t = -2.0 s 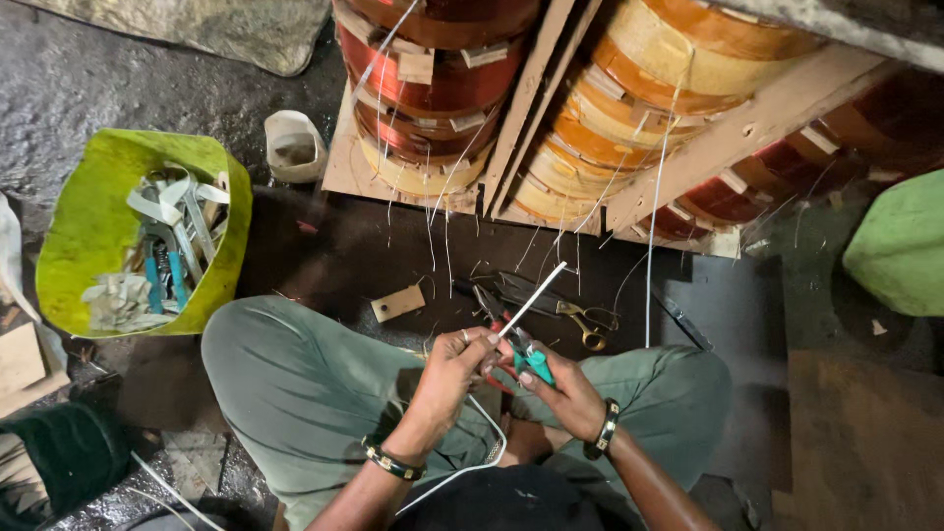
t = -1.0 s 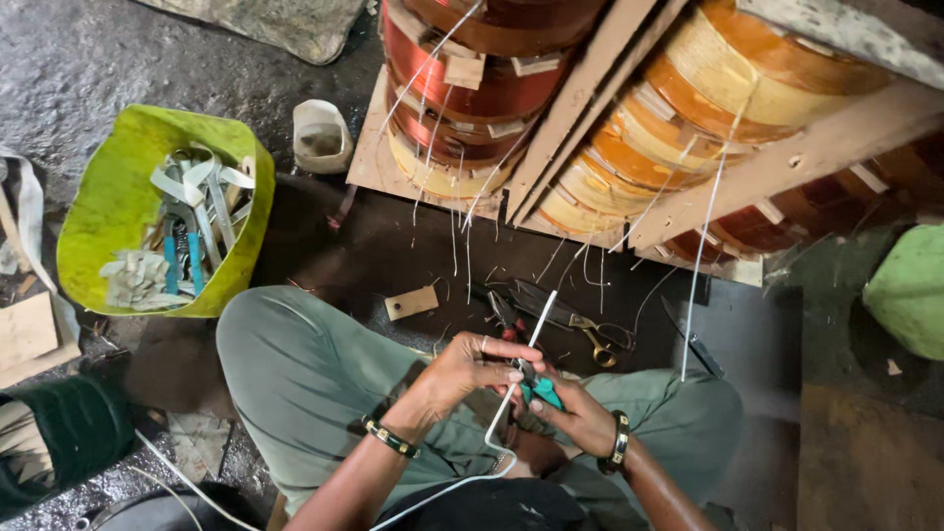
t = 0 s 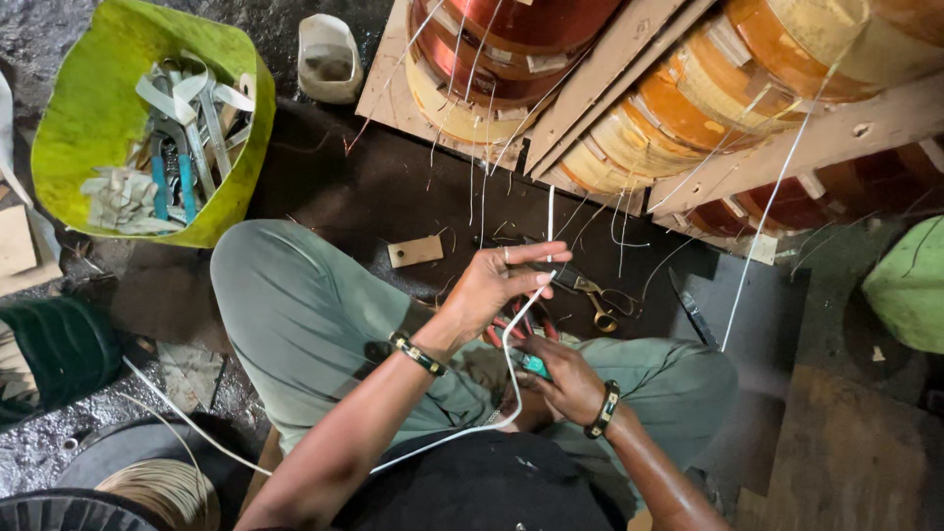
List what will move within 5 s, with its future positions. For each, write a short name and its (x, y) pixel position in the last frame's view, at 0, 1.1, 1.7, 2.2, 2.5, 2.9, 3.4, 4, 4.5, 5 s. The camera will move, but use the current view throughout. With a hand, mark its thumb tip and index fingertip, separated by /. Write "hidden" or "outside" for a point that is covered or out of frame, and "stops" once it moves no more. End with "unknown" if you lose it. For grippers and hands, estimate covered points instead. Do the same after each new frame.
teal-handled wire cutters: (533, 363) (544, 348) (552, 360) (542, 336) (512, 355) (494, 341) stops
long white insulating sleeving: (512, 416) (553, 427) (544, 449) (533, 425) (476, 439) stops
short white sleeve piece: (550, 214) (585, 296) (590, 307) (540, 284) (533, 284) (505, 300) (541, 225) (523, 220) (520, 218) (523, 204)
short white sleeve piece: hidden (568, 273) (575, 287) (523, 265) (527, 284) (506, 284) (483, 285) stops
thin coil lead wire: hidden hidden hidden hidden (495, 61) (495, 61) (546, 114) (541, 95) (528, 89) (533, 79)
left hand: (546, 280)/(560, 245) (536, 344)/(558, 307) (539, 366)/(564, 324) (510, 346)/(523, 302) (512, 355)/(524, 325) (417, 93)/(436, 93) (532, 60)/(535, 62) (524, 79)/(530, 64) (519, 82)/(525, 67) (513, 97)/(525, 83)
right hand: (519, 379)/(517, 345) (543, 361)/(546, 340) (535, 372)/(527, 355) (538, 355)/(541, 327) (522, 303)/(509, 295) (515, 303)/(506, 293) (533, 212)/(542, 179) (519, 196)/(520, 160) (514, 195)/(516, 159) (520, 170)/(520, 161)

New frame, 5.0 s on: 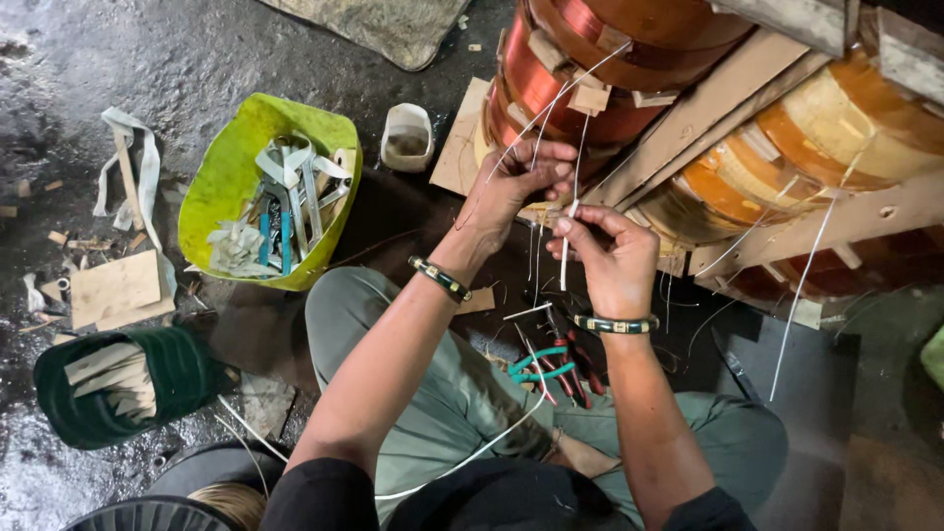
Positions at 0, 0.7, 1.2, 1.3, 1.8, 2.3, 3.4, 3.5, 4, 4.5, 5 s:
short white sleeve piece: (566, 248) (586, 252) (600, 272) (598, 266) (629, 258) (641, 214) (660, 192) (666, 193) (672, 189) (706, 181) (697, 149)
wooden wedge with a hole: (476, 301) (479, 303) (498, 311) (502, 313) outside outside stops
thin coil lead wire: (580, 159) (580, 159) (588, 167) (599, 165) (635, 179) (638, 169) (658, 170) (666, 166) (673, 208) (704, 206) (689, 193)
left hand: (560, 163)/(569, 152) (468, 289)/(464, 286) (486, 312)/(482, 308) (491, 307)/(491, 303) outside (578, 166)/(595, 168) (548, 140)/(579, 123) (523, 162)/(569, 146) (604, 141)/(604, 149) (616, 164)/(633, 174) (597, 156)/(619, 167)
right hand: (564, 220)/(565, 212) (580, 220)/(559, 227) (562, 221)/(562, 216) (573, 215)/(568, 210) (591, 197)/(603, 182) (605, 159)/(621, 159) (618, 140)/(635, 143) (621, 134)/(642, 140) (631, 193)/(612, 200) (637, 207)/(620, 216) (624, 206)/(613, 204)

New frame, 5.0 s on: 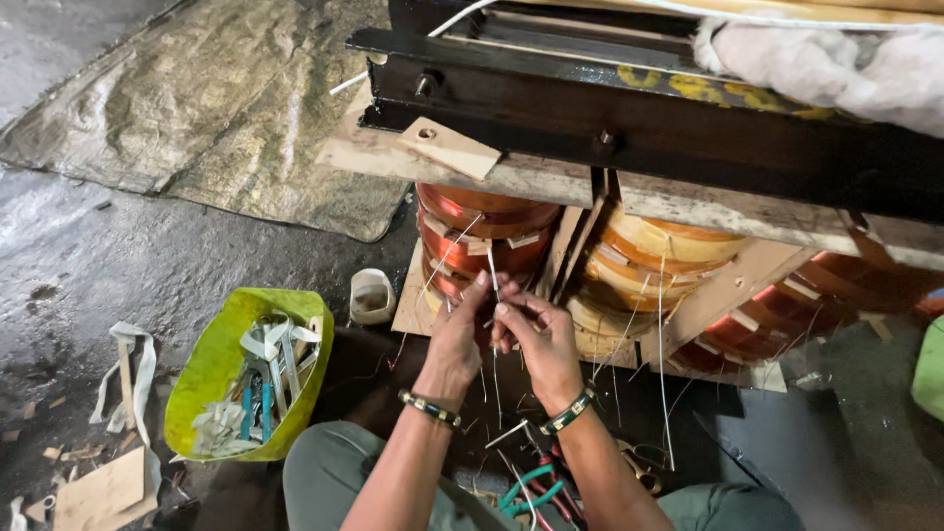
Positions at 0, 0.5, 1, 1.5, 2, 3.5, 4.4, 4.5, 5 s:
short white sleeve piece: (506, 434) (506, 434) (486, 407) (462, 374) (441, 368) (440, 359) (444, 345) (440, 344) (438, 341)
thin coil lead wire: hidden hidden (442, 300) (449, 285) (449, 281) (454, 284) (449, 281) stops
left hand: (480, 278)/(501, 282) (460, 278)/(482, 275) (428, 257)/(446, 260) (451, 299)/(458, 295) (453, 318)/(449, 312) (455, 306)/(451, 312) (448, 275)/(455, 280) stops
right hand: (503, 310)/(496, 309) (502, 350)/(484, 367) (496, 441)/(494, 437) (458, 358)/(454, 345) (447, 346)/(445, 334) (453, 328)/(453, 323) (453, 319)/(447, 313) (452, 318)/(442, 313) (451, 317)/(439, 311)

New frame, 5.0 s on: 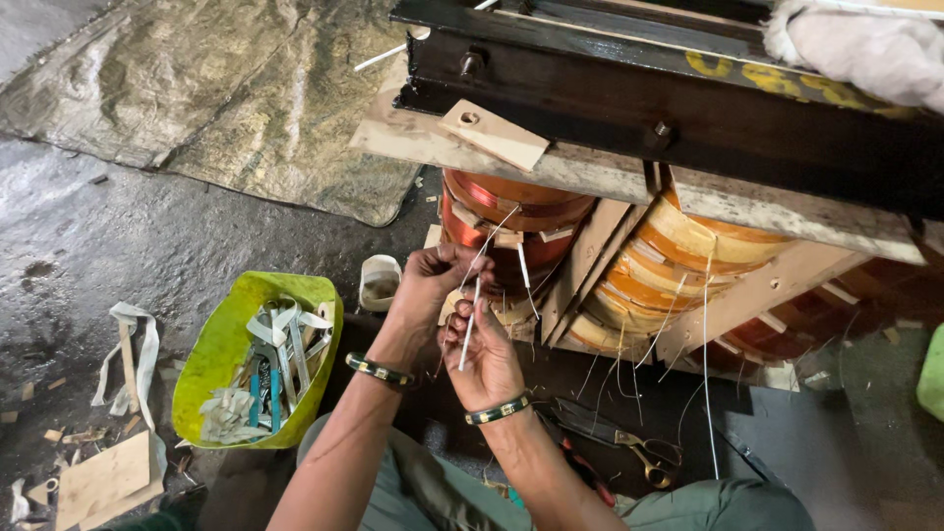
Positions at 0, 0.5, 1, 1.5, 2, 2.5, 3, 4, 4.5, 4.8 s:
short white sleeve piece: (469, 330) (506, 322) (501, 278) (489, 282) (495, 263) (499, 263) (506, 252) hidden hidden hidden
thin coil lead wire: (481, 273) (483, 284) (485, 295) (487, 306) (498, 294) (498, 295) (504, 292) hidden hidden hidden
left hand: (476, 258)/(482, 263) (506, 282)/(499, 232) (497, 250)/(475, 202) (495, 236)/(501, 247) (493, 230)/(504, 243) (492, 253)/(500, 257) (458, 221)/(463, 195) (505, 273)/(506, 261) (514, 272)/(519, 252) (510, 266)/(513, 255)
right hand: (484, 306)/(470, 299) (518, 305)/(506, 300) (506, 307)/(499, 302) (490, 321)/(483, 319) (497, 323)/(497, 325) (495, 324)/(494, 330) (614, 335)/(594, 325) (510, 258)/(507, 245) (516, 258)/(517, 247) (523, 264)/(519, 252)

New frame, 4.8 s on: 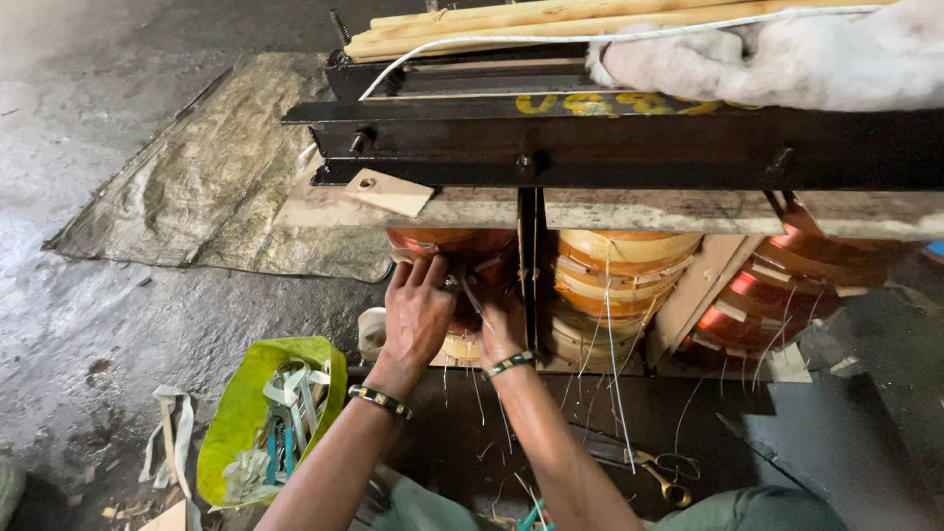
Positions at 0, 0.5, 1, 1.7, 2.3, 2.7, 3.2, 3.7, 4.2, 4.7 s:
short white sleeve piece: (472, 294) (468, 286) hidden hidden (462, 280) (458, 279) (461, 277) (461, 277) (461, 277) hidden
thin coil lead wire: (481, 311) hidden hidden hidden (458, 291) (462, 299) (484, 302) (481, 300) (472, 301) (457, 309)
long bent copper wire: hidden hidden hidden hidden hidden hidden (200, 238) (230, 229) (234, 233) (248, 240)
left hand: (444, 294)/(446, 282) (461, 318)/(449, 322) (439, 277)/(428, 271) (447, 274)/(435, 273) (418, 310)/(434, 303) (435, 284)/(439, 282) (434, 280)/(437, 282) (429, 289)/(427, 289) (426, 275)/(432, 277) (428, 280)/(433, 273)
right hand: (480, 289)/(476, 279) (489, 324)/(479, 321) (484, 311)/(473, 311) (467, 295)/(465, 283) (463, 301)/(464, 294) (457, 304)/(459, 291) (456, 302)/(460, 292) (461, 296)/(460, 295) (449, 295)/(445, 291) (450, 298)/(441, 295)

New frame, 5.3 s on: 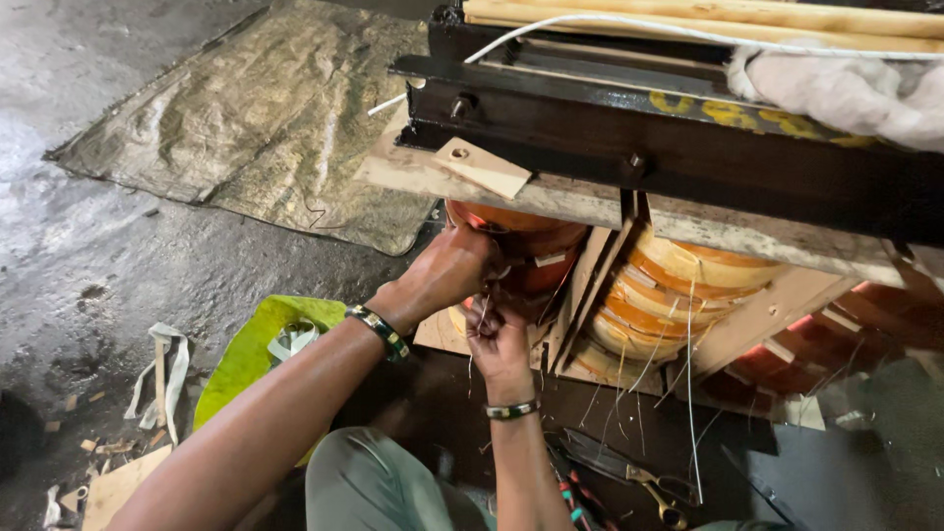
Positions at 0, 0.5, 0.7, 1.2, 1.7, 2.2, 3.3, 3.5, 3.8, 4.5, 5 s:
teal-handled wire cutters: (568, 496) (568, 496) (568, 496) (568, 496) (568, 496) (568, 496) (568, 496) (553, 497) (540, 497) (599, 508) (430, 368)
long bent copper wire: (313, 209) (282, 174) (294, 175) (298, 162) (300, 162) (301, 169) hidden hidden hidden (294, 195) hidden
left hand: (480, 269)/(485, 260) (471, 262)/(478, 256) (478, 263)/(471, 261) (477, 261)/(481, 261) (471, 270)/(476, 264) (471, 267)/(475, 266) (470, 277)/(475, 271) (479, 280)/(480, 270) (455, 279)/(467, 278) (457, 284)/(456, 287) (466, 291)/(464, 290)
right hand: (492, 294)/(488, 286) (487, 293)/(491, 283) (493, 299)/(491, 295) (487, 290)/(485, 284) (495, 285)/(489, 275) (491, 287)/(483, 314) (471, 305)/(476, 298) (491, 310)/(474, 308) (550, 488)/(547, 469) outside/(609, 520) (444, 358)/(440, 353)

